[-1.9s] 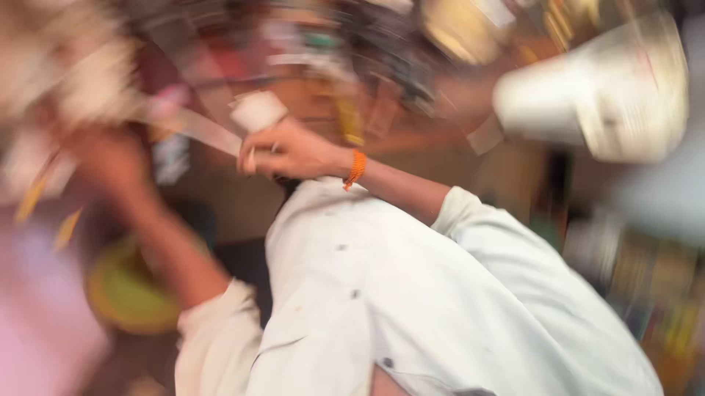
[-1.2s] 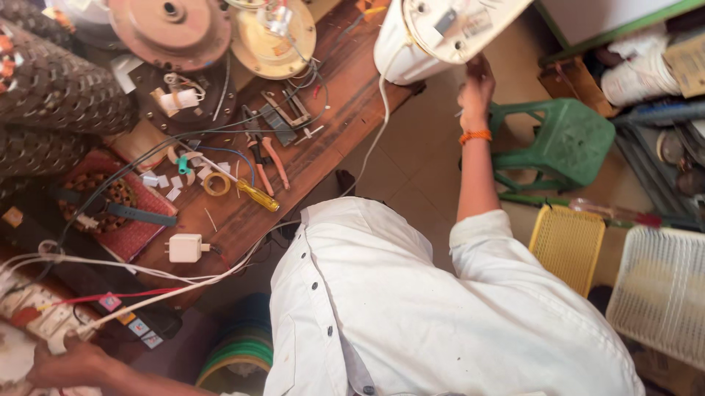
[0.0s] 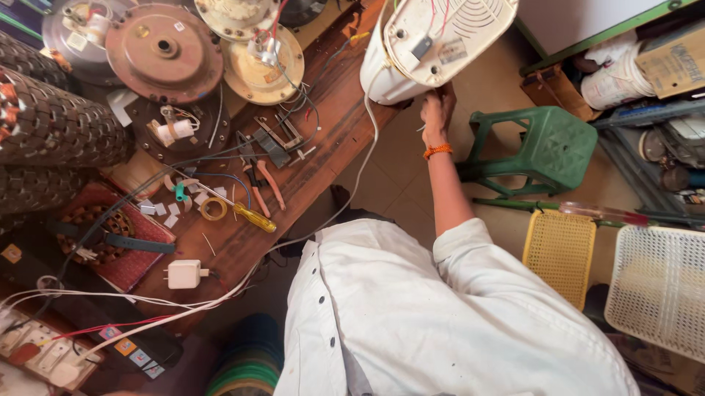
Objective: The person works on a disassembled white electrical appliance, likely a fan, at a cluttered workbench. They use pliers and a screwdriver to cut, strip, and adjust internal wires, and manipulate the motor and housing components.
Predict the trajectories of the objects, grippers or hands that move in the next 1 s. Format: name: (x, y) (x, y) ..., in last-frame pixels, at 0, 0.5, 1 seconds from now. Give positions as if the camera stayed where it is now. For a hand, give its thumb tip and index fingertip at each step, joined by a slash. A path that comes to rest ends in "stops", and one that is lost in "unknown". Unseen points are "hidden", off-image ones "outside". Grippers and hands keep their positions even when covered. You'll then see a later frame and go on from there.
left hand: (83, 372)/(51, 378) (260, 245)/(257, 238) (389, 197)/(384, 191)
right hand: (427, 83)/(431, 69) (394, 123)/(386, 110) (440, 129)/(431, 129)

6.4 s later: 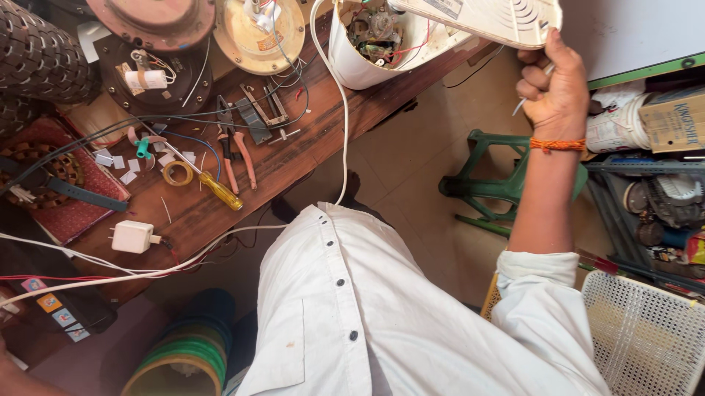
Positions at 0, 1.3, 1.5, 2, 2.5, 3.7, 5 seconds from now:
white vented base cover: (490, 17) (467, 12) (463, 15) (467, 19) (466, 23) (443, 9) (443, 15)
white power plug with cord: (4, 308) (4, 308) (4, 308) (4, 308) (4, 308) outside (203, 111)
thin white stick: (520, 106) (531, 91) (531, 90) (536, 93) (532, 93) (511, 69) (523, 79)
left hand: (21, 279)/(17, 300) outside outside outside outside outside (217, 145)/(215, 124)
right hand: (559, 29)/(539, 39) (563, 7)/(543, 33) (563, 7)/(542, 35) (569, 11)/(545, 39) (563, 15)/(546, 35) outside/(510, 10) outside/(521, 23)

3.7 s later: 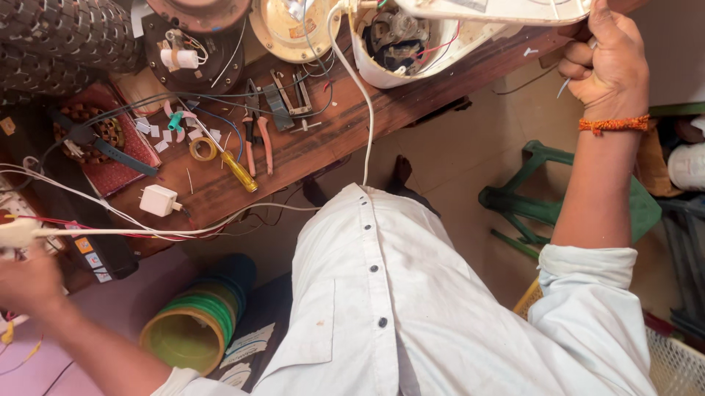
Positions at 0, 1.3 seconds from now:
white power plug with cord: (20, 232) (212, 100)
thin white stick: (565, 86) (571, 102)
left hand: (40, 240)/(9, 245) (241, 129)/(240, 108)
right hand: outside/(577, 16) (611, 9)/(582, 35)

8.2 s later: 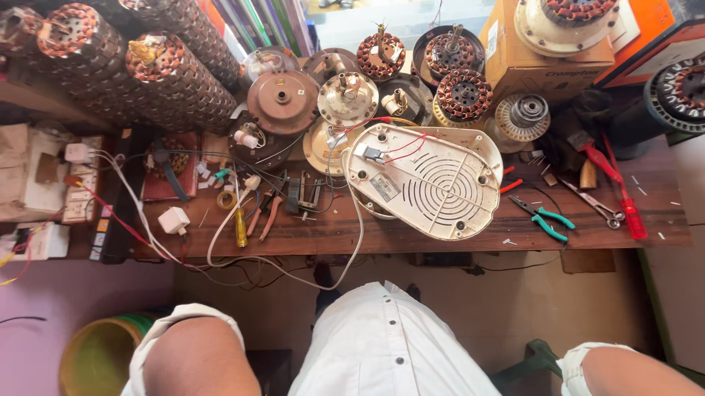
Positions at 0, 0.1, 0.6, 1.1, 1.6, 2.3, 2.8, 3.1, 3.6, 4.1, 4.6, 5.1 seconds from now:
white vented base cover: (427, 179) (427, 179) (427, 179) (427, 179) (430, 180) (483, 176) (469, 139) (458, 142) (465, 155) (478, 159) (475, 129) (451, 110)
left hand: outside outside (252, 286)/(175, 260) (298, 242)/(273, 217) (333, 228)/(339, 221) (342, 241)/(347, 234) (361, 250)/(364, 243) (349, 233)/(351, 222) (406, 169)/(399, 132) (408, 143)/(400, 125) (396, 132)/(391, 118) (370, 177)/(355, 146)

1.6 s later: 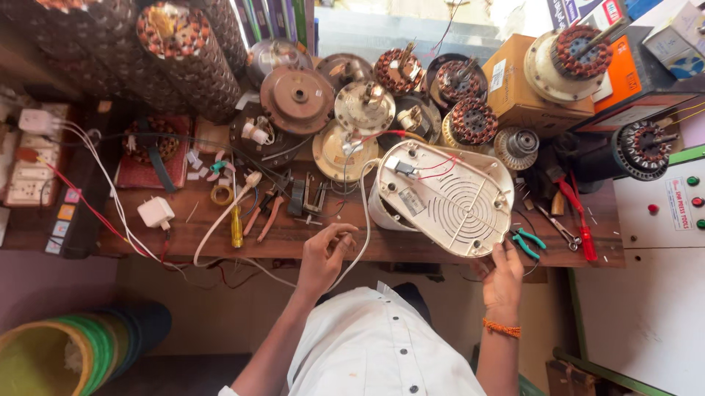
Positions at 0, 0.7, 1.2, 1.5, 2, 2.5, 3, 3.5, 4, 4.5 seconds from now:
white vented base cover: (445, 198) (492, 200) (495, 167) (494, 170) (497, 183) (520, 190) (516, 162) (478, 138) (469, 139) (483, 161)
white appliance housing with motor: (390, 216) (390, 216) (390, 216) (390, 216) (390, 216) (390, 216) (390, 216) (390, 216) (428, 200) (444, 216)
left hand: (348, 236)/(354, 229) (360, 250)/(365, 244) (378, 260)/(381, 254) (369, 243)/(373, 232) (441, 189)/(446, 155) (443, 164)/(440, 146) (430, 152)/(427, 138) (394, 190)/(383, 159) (385, 234)/(373, 209) (414, 256)/(388, 229)
right hand: (499, 244)/(500, 233) (536, 233)/(524, 226) (557, 224)/(526, 207) (563, 222)/(529, 213) (562, 223)/(541, 223) (591, 230)/(547, 226) (541, 199)/(560, 175) (533, 166)/(523, 156) (534, 168)/(518, 162) (547, 181)/(536, 186)

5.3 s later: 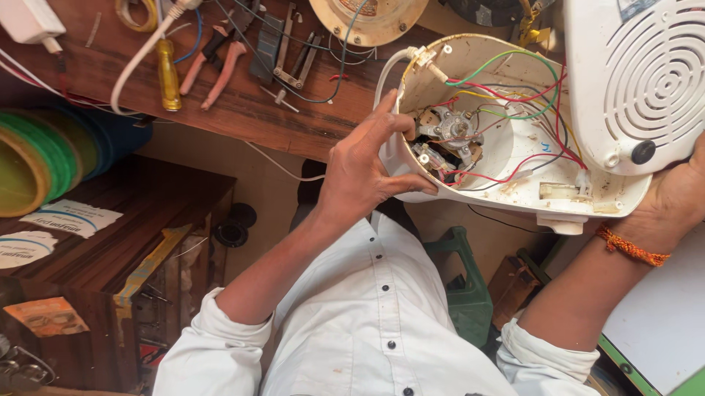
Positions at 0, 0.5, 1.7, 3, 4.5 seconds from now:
white vented base cover: (644, 77) (646, 118) (599, 117) (597, 94) (625, 52)
white appliance housing with motor: (507, 137) (488, 171) (477, 161) (468, 153) (479, 151)
left hand: (433, 188)/(408, 128) (405, 214)/(383, 169) (397, 226)/(365, 180) (388, 206)/(391, 186) (365, 197)/(363, 189)
right hand: outside/(686, 73) (700, 194)/(699, 149) (668, 176)/(665, 143) (680, 148)/(663, 128) (696, 146)/(679, 106)

